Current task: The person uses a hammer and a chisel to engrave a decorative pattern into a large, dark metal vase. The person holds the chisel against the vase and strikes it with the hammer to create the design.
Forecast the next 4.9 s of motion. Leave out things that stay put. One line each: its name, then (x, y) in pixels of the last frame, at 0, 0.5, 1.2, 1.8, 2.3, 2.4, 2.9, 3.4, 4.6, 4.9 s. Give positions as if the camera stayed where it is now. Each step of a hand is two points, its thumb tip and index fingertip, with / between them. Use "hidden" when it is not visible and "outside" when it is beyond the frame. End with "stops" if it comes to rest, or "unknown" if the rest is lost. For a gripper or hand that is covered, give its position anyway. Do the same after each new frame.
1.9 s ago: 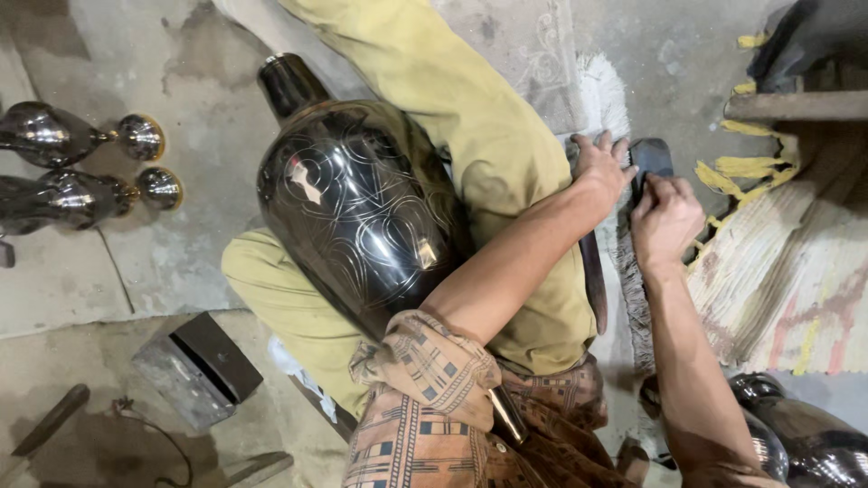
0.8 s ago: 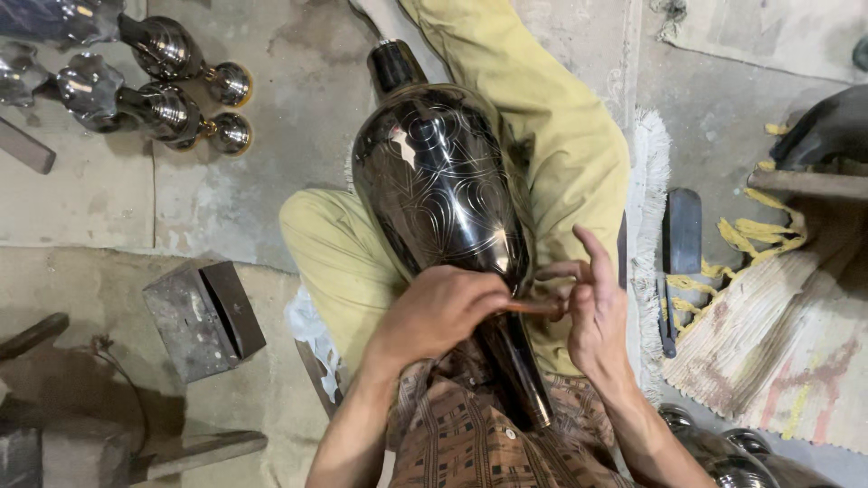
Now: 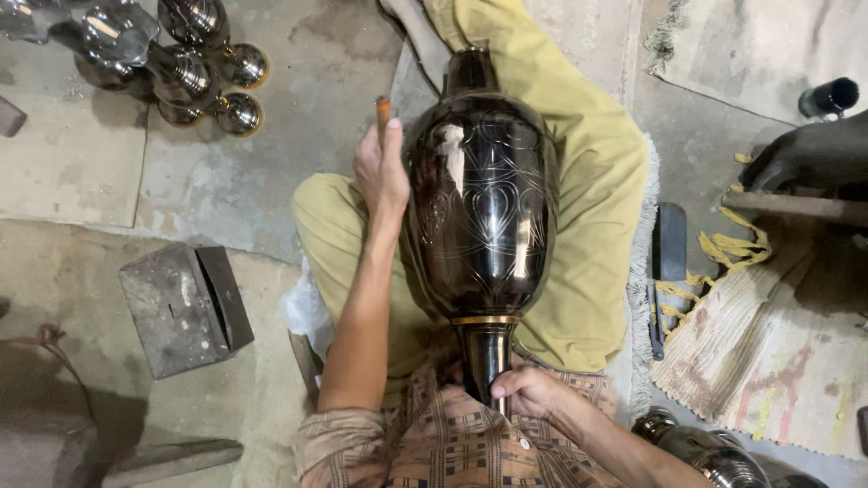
large dark engraved metal vase: (480, 214) (484, 222) (487, 217) (497, 207) stops
orange-handled chisel: (384, 119) (375, 138) (376, 123) (395, 153) (472, 158) (479, 156) (489, 154) (493, 151) (552, 178) (565, 201)
dark wooden stick mallet: hidden hidden hidden (688, 287) (797, 250) (801, 263) (639, 186) (641, 122) (753, 119) (666, 213)
left hand: (390, 122)/(396, 149) (386, 135)/(401, 150) (383, 134)/(398, 156) (395, 165)/(413, 172) (499, 177)/(487, 156) (505, 178)/(491, 151) (510, 174)/(495, 146) (511, 172)/(495, 136) (546, 208)/(568, 168) (544, 227)/(574, 193)
right hand: (501, 400)/(473, 355) (506, 351)/(570, 265) (511, 364)/(560, 260) (677, 285)/(689, 275) (718, 285)/(731, 278) (703, 281)/(714, 275) (659, 241)/(679, 215) (682, 154)/(681, 121) (687, 209)/(718, 192) (675, 247)/(703, 233)

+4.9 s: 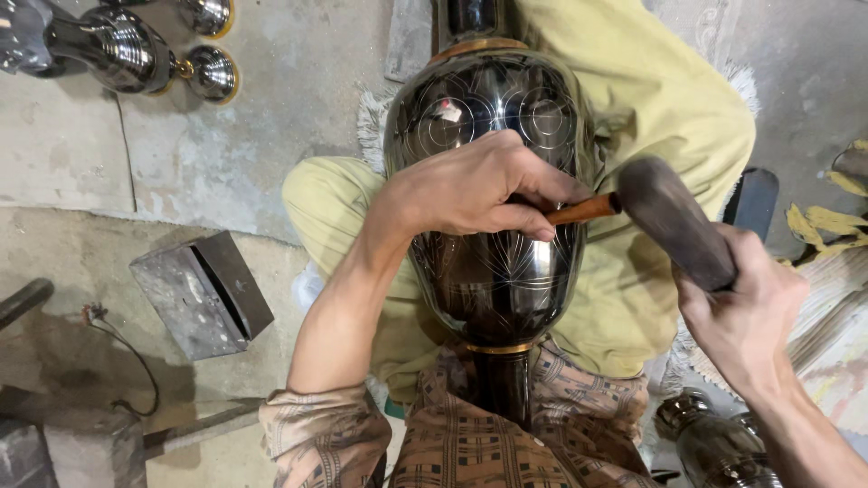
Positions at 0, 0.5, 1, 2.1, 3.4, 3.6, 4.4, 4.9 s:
orange-handled chisel: (576, 213) (564, 178) (578, 192) (483, 163) (516, 155) (515, 158) (486, 191) (474, 196)
dark wooden stick mallet: (678, 224) (644, 215) (734, 213) (629, 66) (721, 68) (686, 56) (560, 114) (571, 127)
left hand: (550, 241)/(587, 204) (553, 216)/(590, 170) (551, 235)/(578, 188) (509, 179)/(483, 140) (532, 187)/(516, 127) (531, 188)/(515, 127) (517, 201)/(490, 172) (509, 195)/(484, 185)
right hand: (680, 259)/(713, 248) (677, 265)/(686, 230) (699, 238)/(732, 227) (707, 111)/(693, 68) (682, 128)/(694, 77) (688, 114)/(672, 60) (668, 107)/(640, 61) (690, 110)/(665, 79)

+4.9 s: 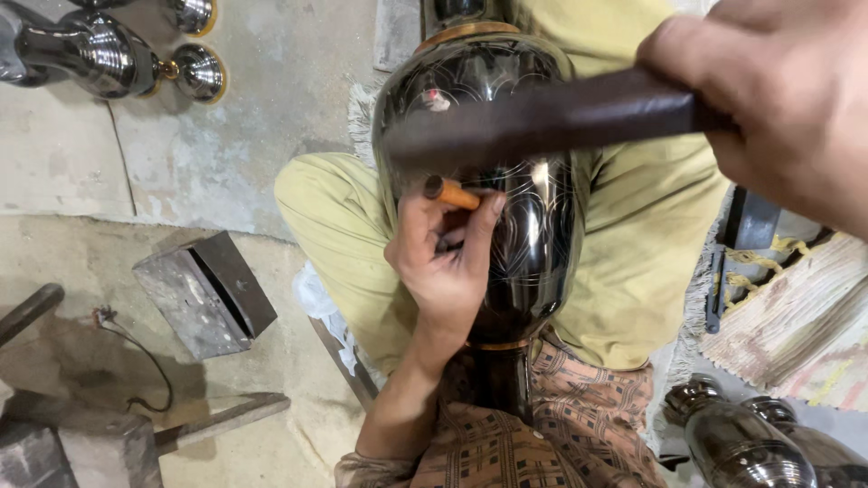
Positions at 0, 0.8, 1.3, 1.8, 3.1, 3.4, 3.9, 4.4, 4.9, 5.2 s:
orange-handled chisel: (458, 197) (520, 163) (565, 178) (572, 163) (503, 149) (497, 155) (509, 169) (544, 176) (511, 171) (508, 169)
dark wooden stick mallet: (556, 119) (606, 101) (702, 159) (666, 176) (723, 76) (611, 89) (634, 120) (688, 135) (734, 80) (742, 70)
left hand: (495, 194)/(469, 185) (533, 189)/(521, 138) (560, 219)/(578, 172) (565, 206)/(599, 147) (521, 177)/(506, 125) (514, 179)/(494, 129) (519, 202)/(517, 137) (533, 213)/(552, 167) (518, 202)/(518, 157) (514, 207)/(510, 166)
right hand: (680, 96)/(652, 64) (694, 124)/(689, 72) (704, 213)/(731, 189) (657, 241)/(692, 214) (699, 153)/(706, 94) (706, 115)/(676, 62) (714, 165)/(693, 100) (701, 201)/(719, 146) (713, 158)/(706, 108) (703, 143)/(698, 115)

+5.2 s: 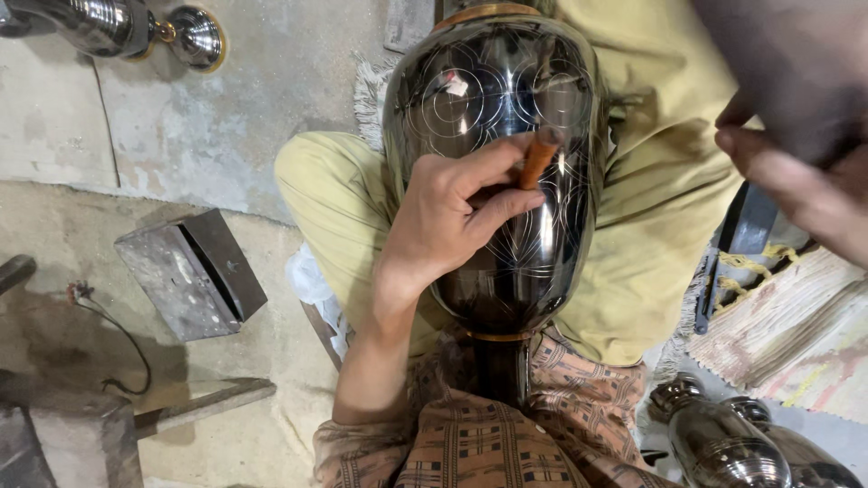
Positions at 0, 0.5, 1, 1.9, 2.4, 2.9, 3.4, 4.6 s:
orange-handled chisel: (537, 161) (504, 174) (506, 183) (499, 182) (501, 190) (500, 204) (506, 210) (488, 171)
dark wooden stick mallet: (780, 75) (627, 89) (579, 128) (602, 66) (604, 64) (575, 78) (581, 160) (620, 67)
left hand: (540, 201)/(539, 158) (524, 196)/(508, 168) (524, 206)/(509, 183) (522, 208)/(508, 190) (526, 215)/(511, 203) (523, 224)/(511, 202) (529, 224)/(515, 201) (523, 186)/(484, 141)
right hand: (732, 148)/(728, 118) (715, 153)/(701, 56) (712, 141)/(669, 56) (707, 150)/(660, 71) (706, 156)/(662, 75) (704, 165)/(671, 78) (734, 168)/(647, 95) (727, 108)/(696, 39)

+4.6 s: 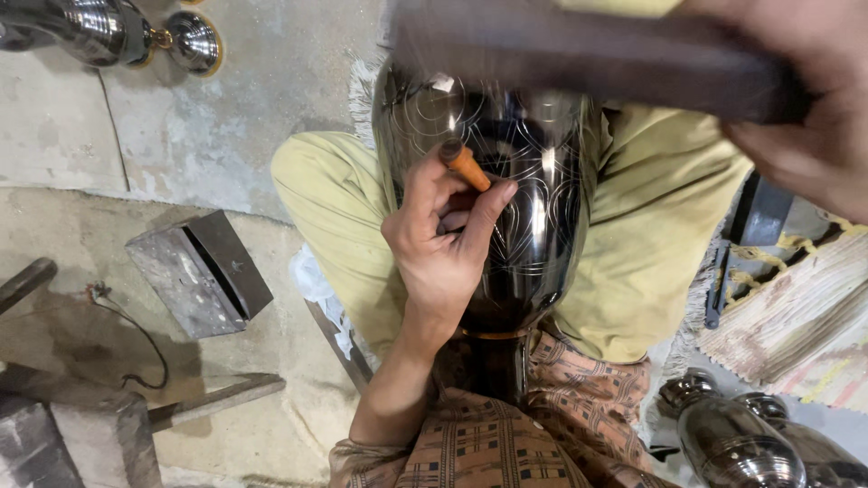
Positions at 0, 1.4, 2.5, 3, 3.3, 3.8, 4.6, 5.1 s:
orange-handled chisel: (469, 169) (547, 166) (550, 171) (550, 179) (547, 179) (546, 190) (515, 141) (510, 143)
dark wooden stick mallet: (597, 58) (640, 123) (720, 90) (730, 90) (737, 93) (698, 97) (682, 82) (641, 65)
left hand: (506, 182)/(464, 139) (551, 202)/(554, 155) (543, 215)/(550, 177) (545, 221)/(550, 185) (545, 217)/(546, 186) (539, 229)/(538, 202) (528, 183)/(527, 121) (526, 184)/(520, 129)
right hand: (708, 95)/(670, 26) (729, 183)/(704, 112) (708, 195)/(712, 117) (709, 194)/(713, 118) (692, 187)/(701, 121) (698, 190)/(710, 125) (700, 168)/(700, 88) (711, 152)/(681, 59)

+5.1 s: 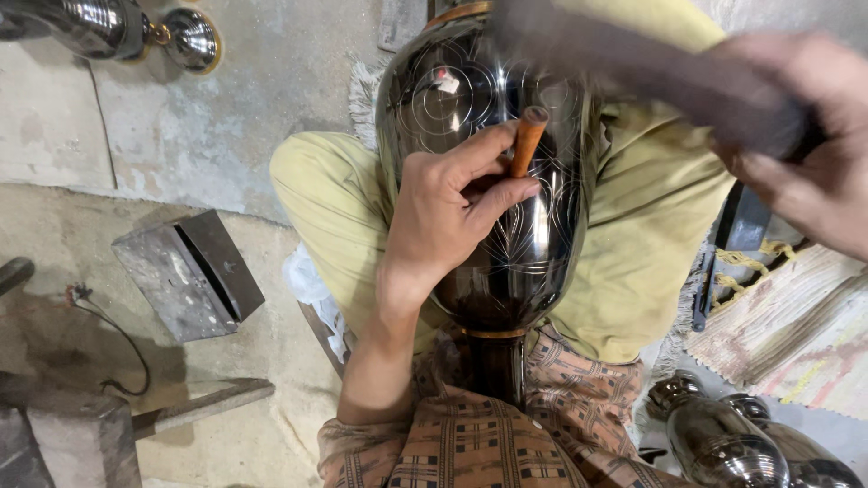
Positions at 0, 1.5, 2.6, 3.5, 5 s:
orange-handled chisel: (525, 145) (509, 152) (547, 171) (406, 153) (574, 157)
dark wooden stick mallet: (654, 75) (603, 64) (634, 128) (558, 105) (844, 132)
left hand: (539, 186)/(536, 131) (529, 180)/(512, 138) (551, 203)/(554, 161) (436, 151)/(411, 134) (558, 201)/(587, 128)
right hand: (718, 161)/(695, 70) (681, 123)/(658, 21) (710, 185)/(695, 109) (557, 194)/(579, 158) (759, 218)/(788, 199)

